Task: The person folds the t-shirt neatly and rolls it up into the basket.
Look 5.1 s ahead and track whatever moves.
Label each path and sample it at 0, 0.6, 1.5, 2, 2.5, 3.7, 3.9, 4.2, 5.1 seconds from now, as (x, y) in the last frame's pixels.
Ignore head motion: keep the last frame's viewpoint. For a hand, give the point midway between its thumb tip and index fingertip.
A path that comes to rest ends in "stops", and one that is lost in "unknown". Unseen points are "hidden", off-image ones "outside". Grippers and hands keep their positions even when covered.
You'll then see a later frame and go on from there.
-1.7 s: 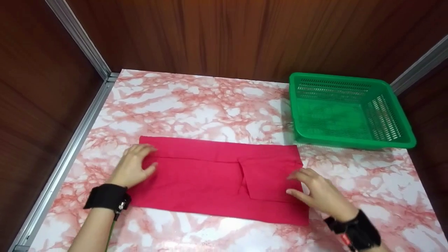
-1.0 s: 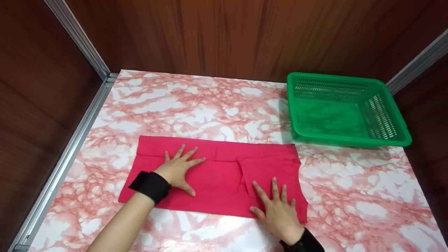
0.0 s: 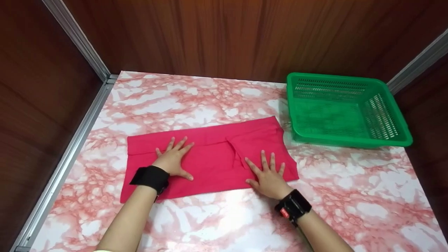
red t-shirt: (209, 160) (208, 150) (208, 142) (209, 142) (211, 138) (223, 145) (225, 146) (224, 146) (231, 146)
right hand: (249, 167) (250, 150) (250, 137) (227, 144) (226, 142) (243, 139) (244, 140) (240, 148) (231, 157)

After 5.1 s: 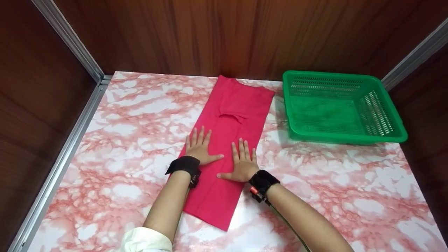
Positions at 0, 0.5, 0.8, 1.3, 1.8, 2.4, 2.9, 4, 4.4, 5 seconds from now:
red t-shirt: (228, 145) (231, 143) (235, 141) (236, 141) (235, 142) (235, 142) (234, 143) (237, 152) (238, 153) (238, 144)

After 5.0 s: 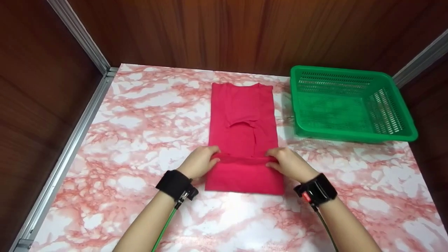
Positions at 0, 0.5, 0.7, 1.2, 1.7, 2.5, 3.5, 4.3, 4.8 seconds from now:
red t-shirt: (244, 139) (244, 137) (243, 138) (243, 138) (243, 137) (244, 144) (244, 154) (244, 150) (244, 149)
left hand: (223, 155) (220, 149) (217, 150) (234, 179) (231, 175) (227, 182) (227, 180) (222, 146) (226, 144)
right hand: (269, 161) (265, 153) (264, 156) (256, 177) (259, 175) (266, 183) (276, 187) (273, 150) (267, 148)

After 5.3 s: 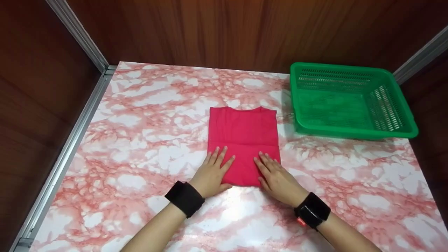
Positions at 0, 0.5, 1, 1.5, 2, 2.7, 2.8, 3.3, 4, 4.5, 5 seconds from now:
red t-shirt: (244, 147) (244, 147) (243, 146) (244, 159) (243, 176) (247, 170) (246, 169) (242, 160) (242, 159) (240, 160) (246, 160)
left hand: (237, 169) (234, 166) (231, 164) (231, 180) (228, 201) (223, 163) (222, 157) (215, 138) (210, 143) (213, 144) (219, 144)
right hand: (261, 166) (260, 170) (264, 164) (268, 182) (273, 203) (278, 171) (275, 163) (267, 142) (276, 149) (271, 145) (278, 144)

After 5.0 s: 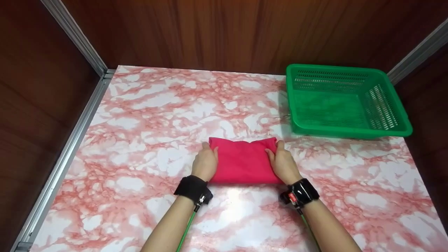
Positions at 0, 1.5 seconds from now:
red t-shirt: (244, 161) (341, 102)
left hand: (217, 145) (314, 84)
right hand: (275, 144) (380, 89)

